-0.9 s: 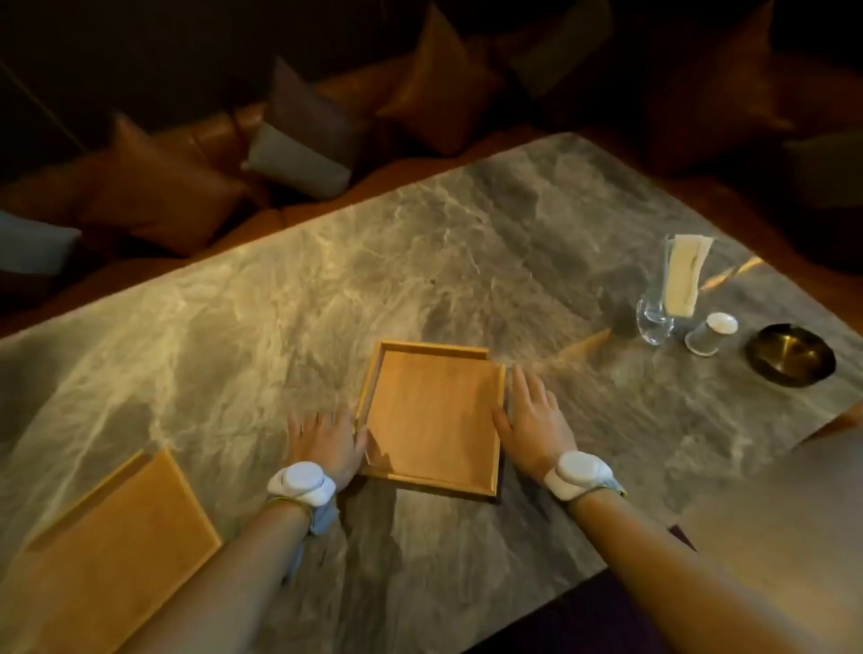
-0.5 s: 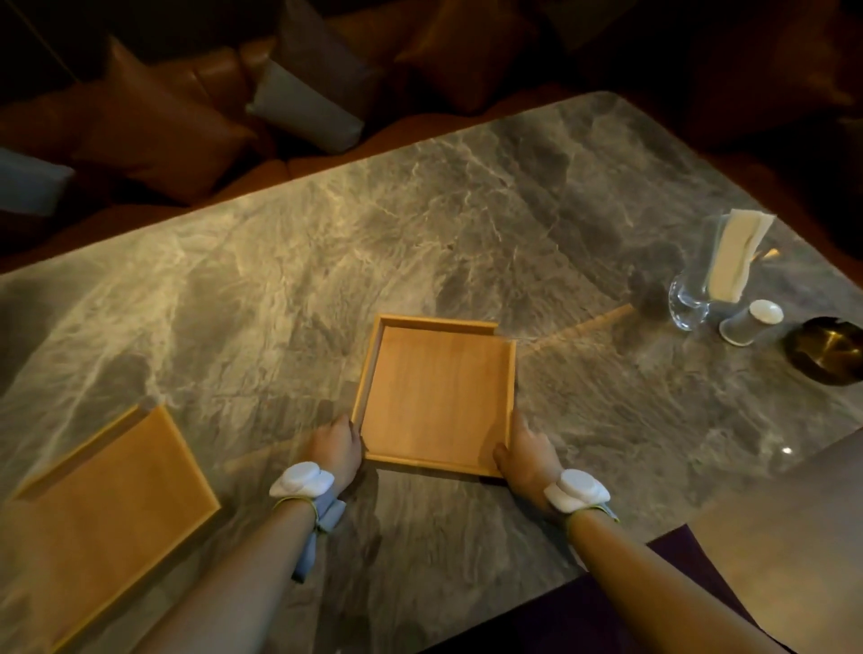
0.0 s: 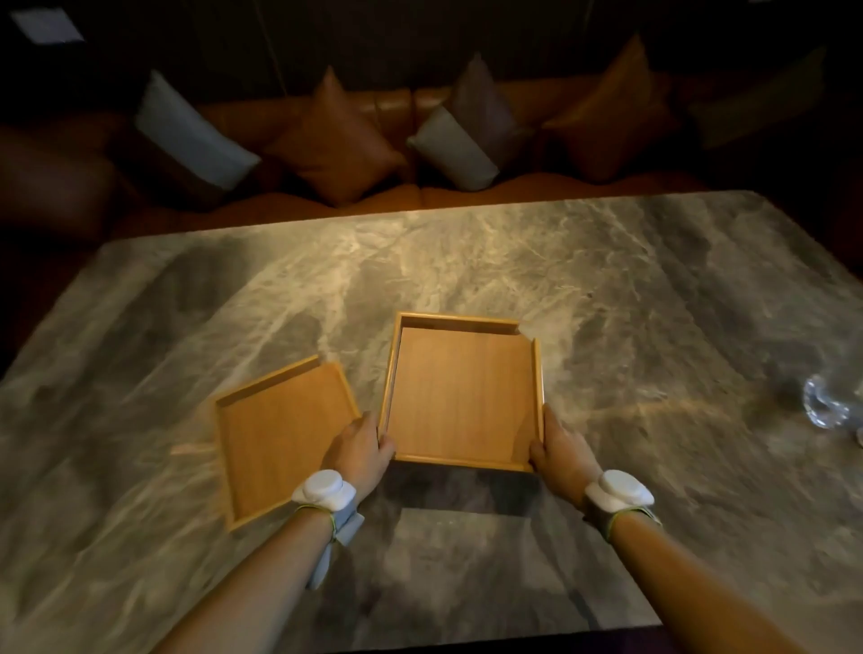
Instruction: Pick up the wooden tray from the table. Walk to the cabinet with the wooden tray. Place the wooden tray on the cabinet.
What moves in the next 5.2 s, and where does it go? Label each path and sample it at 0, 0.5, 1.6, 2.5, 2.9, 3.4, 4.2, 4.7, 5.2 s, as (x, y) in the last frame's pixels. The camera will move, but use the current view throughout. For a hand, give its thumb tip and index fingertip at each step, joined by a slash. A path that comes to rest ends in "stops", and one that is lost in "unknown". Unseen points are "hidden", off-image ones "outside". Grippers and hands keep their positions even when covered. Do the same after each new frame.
square wooden tray: (462, 392) (280, 431) (280, 432) hidden hidden hidden hidden hidden hidden
square wooden tray: (286, 436) hidden hidden outside hidden hidden hidden hidden hidden
left hand: (381, 432)/(370, 440) (231, 487)/(221, 504) (221, 482)/(229, 496) unknown
right hand: (526, 439)/(529, 405) (358, 440)/(365, 425) (353, 410)/(356, 416) outside unknown

